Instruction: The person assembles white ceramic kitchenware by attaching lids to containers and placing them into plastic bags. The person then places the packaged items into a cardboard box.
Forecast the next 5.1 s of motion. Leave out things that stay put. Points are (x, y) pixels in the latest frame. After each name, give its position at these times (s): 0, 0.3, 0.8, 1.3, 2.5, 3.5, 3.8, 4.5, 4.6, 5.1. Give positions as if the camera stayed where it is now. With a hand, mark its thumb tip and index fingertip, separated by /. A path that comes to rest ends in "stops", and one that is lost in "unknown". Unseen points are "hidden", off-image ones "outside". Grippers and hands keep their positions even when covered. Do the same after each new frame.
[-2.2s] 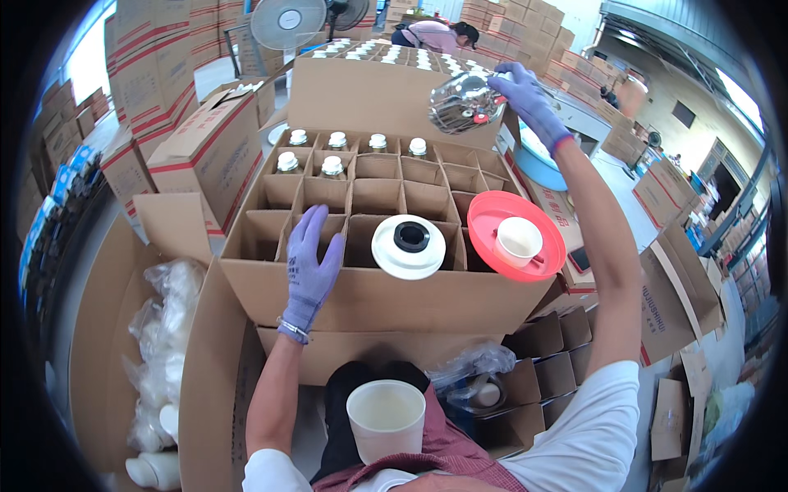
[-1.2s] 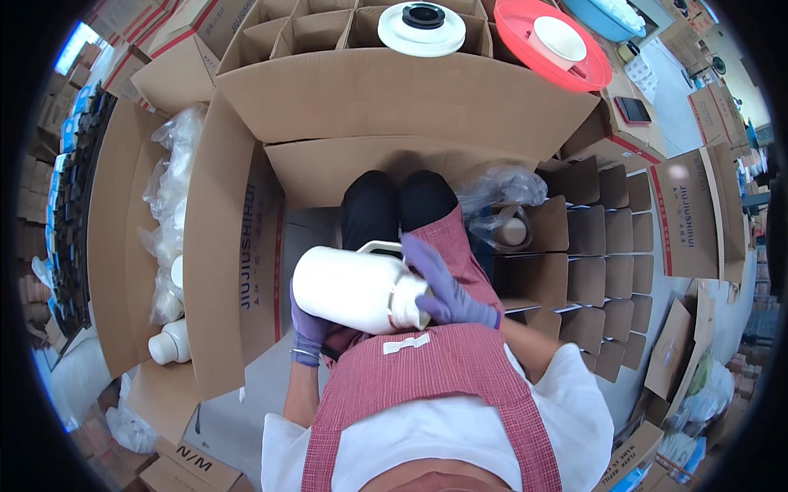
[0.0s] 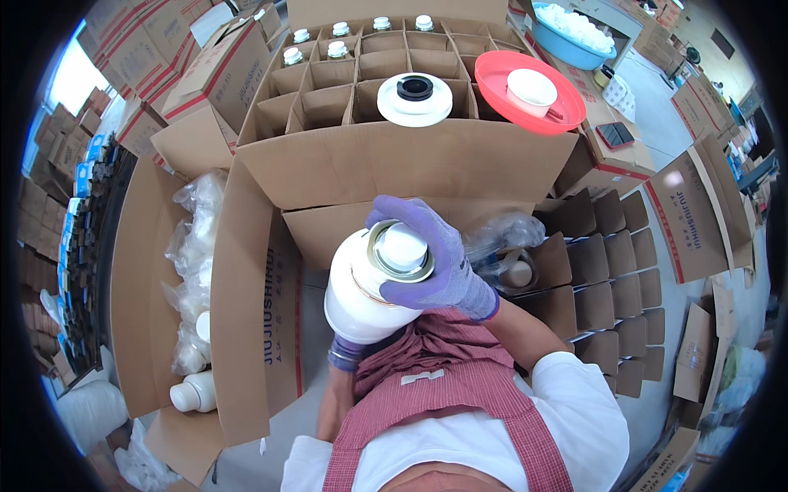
white thermos jug body: (367, 290) (384, 277) (405, 312) (405, 312) (411, 328) (442, 289) (427, 278) (366, 216) (366, 190) (369, 197)
silver glass thermos liner: (399, 248) (401, 266) (405, 297) (405, 297) hidden hidden hidden hidden hidden hidden
white base lid with black center: (415, 97) (415, 97) (383, 117) (402, 260) (410, 304) (488, 286) (475, 268) (357, 153) hidden hidden
white cup-shaped cap: (531, 91) (531, 91) (531, 91) (531, 91) (531, 91) (531, 91) (531, 91) (531, 91) (534, 87) (441, 254)
left hand: (358, 287)/(363, 265) (362, 267)/(371, 256) (370, 217)/(381, 192) (401, 294)/(417, 265) (373, 297)/(385, 279) (409, 291)/(419, 272) (392, 271)/(398, 253) (340, 234)/(337, 212) (364, 239)/(346, 210) (367, 253)/(372, 225)
right hand: (384, 288)/(385, 202) (453, 311)/(448, 279) (395, 133)/(373, 102) (437, 229)/(431, 230) (408, 299)/(385, 276) (475, 250)/(459, 234) (442, 253)/(449, 215) (503, 105)/(517, 72) (522, 94)/(536, 61) (435, 265)/(445, 210)

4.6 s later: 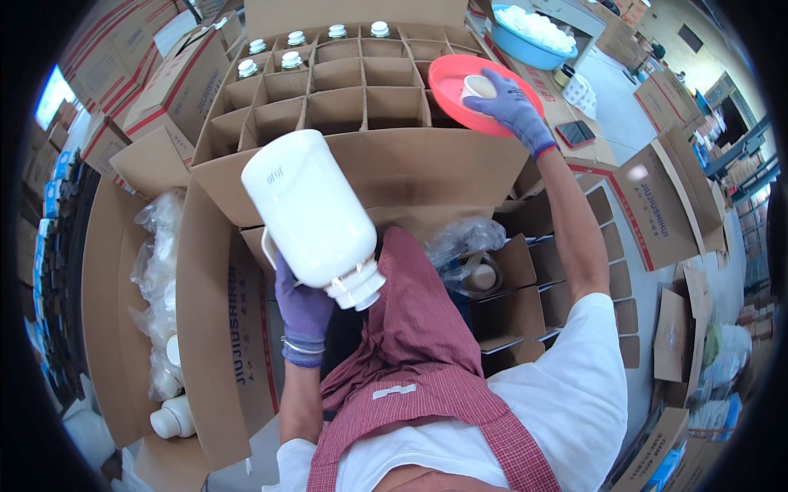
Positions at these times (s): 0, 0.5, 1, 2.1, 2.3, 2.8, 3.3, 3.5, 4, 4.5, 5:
white thermos jug body: (310, 212) (313, 218) (303, 235) (307, 309) (304, 308) (321, 292) (371, 304) (381, 292) (366, 323) stops
white base lid with black center: hidden hidden hidden (327, 280) (333, 281) (358, 266) (408, 274) (415, 246) (348, 287) stops
white cup-shaped cap: (479, 91) (387, 272) (366, 253) hidden hidden (283, 333) (333, 343) (351, 346) (390, 370) stops
red-handled pliers: (479, 108) (479, 108) (479, 108) (378, 146) (325, 245) (360, 246) (499, 83) (494, 89) (482, 107) stops
clear plastic bag: hidden hidden hidden hidden hidden hidden (157, 388) (157, 388) (161, 377) (136, 333) (290, 204)
left hand: (313, 260)/(294, 231) (317, 274)/(321, 245) (309, 277)/(325, 255) (275, 280)/(292, 283) (294, 268)/(308, 272) (270, 275)/(277, 269) (321, 300)/(323, 280) (329, 296)/(329, 277) (153, 360)/(139, 366) (171, 284)/(162, 268) (258, 248)/(251, 219)
right hand: (467, 98)/(482, 64) (385, 282)/(387, 228) (376, 281)/(382, 228) (419, 111)/(416, 112) (357, 280)/(350, 283) (349, 258)/(353, 262) (491, 86)/(501, 83) (503, 87)/(509, 82) (397, 223)/(386, 210) (273, 256)/(253, 221) (370, 137)/(356, 142)

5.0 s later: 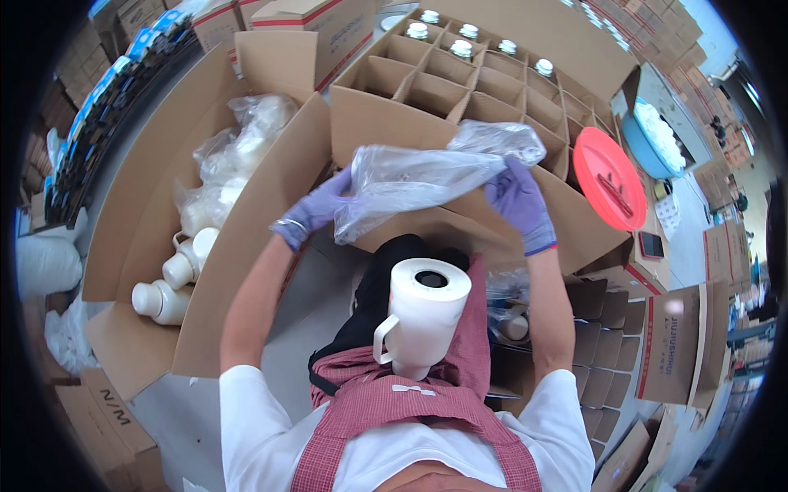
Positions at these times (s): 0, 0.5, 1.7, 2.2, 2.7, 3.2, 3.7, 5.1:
white thermos jug body: (422, 320) (422, 320) (525, 380) (502, 374) stops
white cup-shaped cap: (410, 369) (410, 369) (566, 407) (530, 387) (503, 370) stops
clear plastic bag: (425, 176) (450, 206) (523, 397) (501, 378) (509, 384) stops
white thermos jug body: (174, 304) (174, 304) (174, 304) (174, 304) (174, 304) (184, 293) (194, 285) (428, 322)
white cup-shaped cap: (146, 299) (146, 299) (146, 299) (146, 299) (148, 299) (175, 245) (647, 166) (627, 195)
left hand: (364, 195)/(368, 165) (404, 208)/(410, 205) (496, 465)/(510, 469) (328, 307)/(341, 290) (157, 286)/(132, 288) (201, 275)/(147, 211) (203, 292)/(190, 284) (386, 269)/(404, 256)
right hand: (514, 160)/(498, 156) (475, 236)/(475, 221) (553, 412)/(571, 397) (512, 376)/(533, 361) (524, 348)/(532, 336) (285, 317)/(289, 236) (627, 182)/(641, 172) (493, 309)/(495, 291)

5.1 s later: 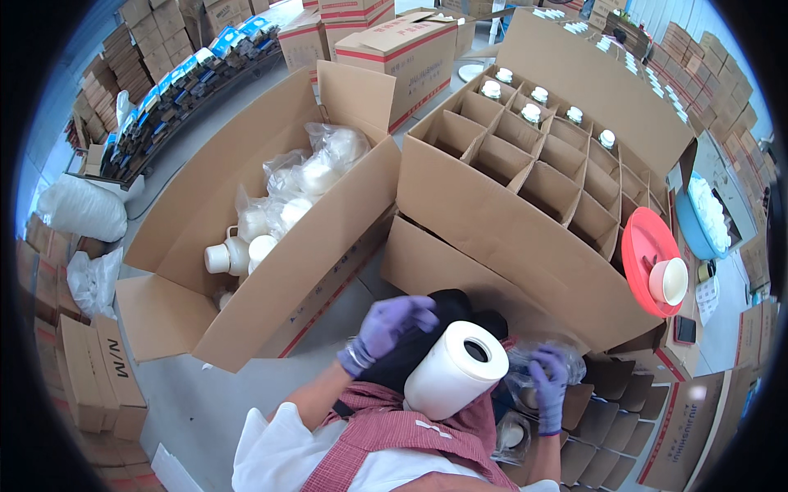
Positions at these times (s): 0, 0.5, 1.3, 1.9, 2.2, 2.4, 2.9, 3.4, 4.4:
white thermos jug body: (451, 375) (454, 372) (455, 361) (455, 361) (455, 361) (455, 361) (411, 371) (415, 361) (441, 372)
white base lid with black center: (477, 351) (489, 319) (589, 187) stops
silver glass thermos liner: (606, 139) (606, 139) (600, 133) (614, 115) (559, 176) (520, 237) (385, 329) (453, 345) hidden
left hand: (423, 319)/(443, 310) (472, 348)/(493, 310) (519, 172)/(516, 153) (519, 173)/(516, 148) (496, 162)/(517, 155) (465, 202)/(494, 198) (387, 336)/(389, 312) (431, 378)/(447, 332) (466, 362)/(462, 344)
right hand: (516, 374)/(522, 357) (496, 344)/(518, 312) (590, 137)/(601, 143) (622, 108)/(635, 93) (602, 193)/(620, 166) (547, 282)/(576, 261) (446, 414)/(463, 392) (439, 384)/(464, 319) (594, 196)/(595, 167)

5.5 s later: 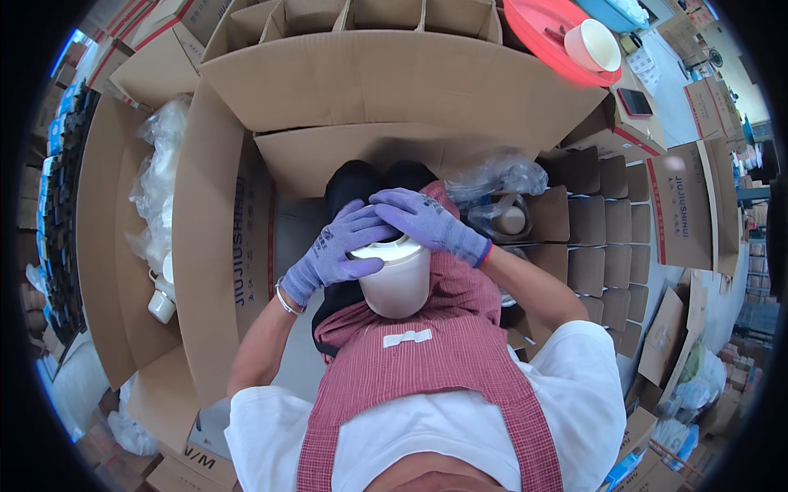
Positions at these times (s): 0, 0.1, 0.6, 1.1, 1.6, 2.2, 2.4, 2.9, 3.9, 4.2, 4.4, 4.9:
white thermos jug body: (395, 280) (395, 280) (433, 285) (422, 239) (438, 203) (444, 181) (438, 181) (318, 50) (342, 85) (341, 84) (343, 90) (341, 83)
white cup-shaped cap: (592, 46) (592, 46) (592, 46) (592, 46) (592, 46) (592, 46) (592, 46) (538, 54) (433, 164) (439, 161) (444, 158) (438, 167)
white base lid with black center: (392, 241) (393, 241) (483, 270) (481, 226) (490, 205) (490, 172) (487, 168) hidden hidden hidden hidden hidden
left hand: (380, 267)/(392, 231) (388, 270)/(394, 228) (392, 262)/(393, 260) (361, 217)/(373, 202) (394, 196)/(409, 174) (384, 184)/(403, 161) (355, 174)/(368, 159) (297, 125)/(335, 84) (332, 149)/(348, 121) (342, 149)/(366, 119) (346, 160)/(375, 132) (329, 161)/(351, 127)
right hand: (384, 226)/(373, 205) (379, 214)/(365, 208) (478, 265)/(479, 246) (482, 218)/(474, 178) (484, 151)/(462, 141) (480, 144)/(459, 123) (472, 139)/(482, 92) (530, 90)/(552, 54) (452, 165)/(454, 129) (423, 188)/(456, 145) (434, 185)/(463, 122) (442, 175)/(448, 138)

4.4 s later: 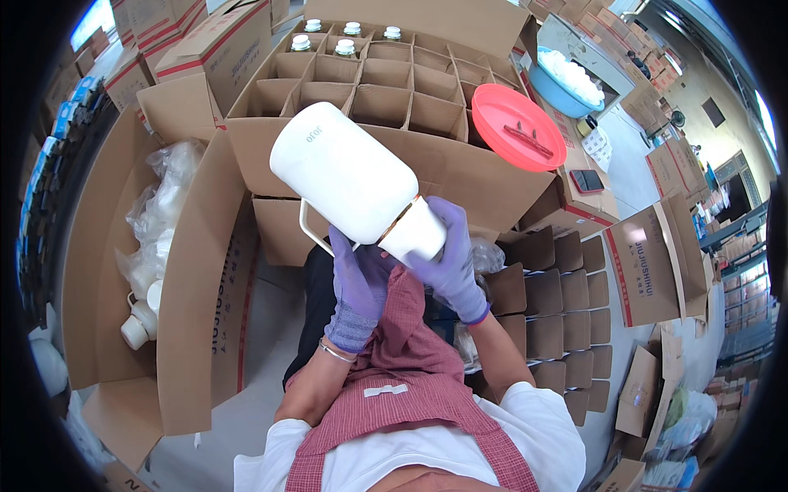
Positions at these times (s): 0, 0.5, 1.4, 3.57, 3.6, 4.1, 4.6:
red-handled pliers: (527, 139) (527, 139) (396, 221) (528, 141) (528, 141) (528, 141) hidden
white thermos jug body: (345, 172) (344, 166) (309, 273) (368, 313) (368, 313) (368, 313) (372, 299)
white cup-shaped cap: (415, 234) (410, 242) hidden (375, 366) (375, 366) (375, 366) (383, 362)
white base lid with black center: hidden hidden (340, 250) (366, 273) (366, 273) (366, 273) hidden
clear plastic bag: hidden hidden hidden (362, 162) (368, 145) (378, 224) (371, 272)
left hand: (339, 228)/(362, 210) (326, 227)/(344, 203) (294, 231)/(310, 241) (325, 247)/(316, 175) (344, 249)/(332, 178) (306, 249)/(320, 241) (324, 312)/(319, 277)
right hand: (407, 255)/(432, 205) (413, 247)/(419, 219) (396, 230)/(391, 234) (421, 106)/(386, 113) (424, 105)/(384, 111) (413, 248)/(418, 234) (403, 379)/(404, 349)

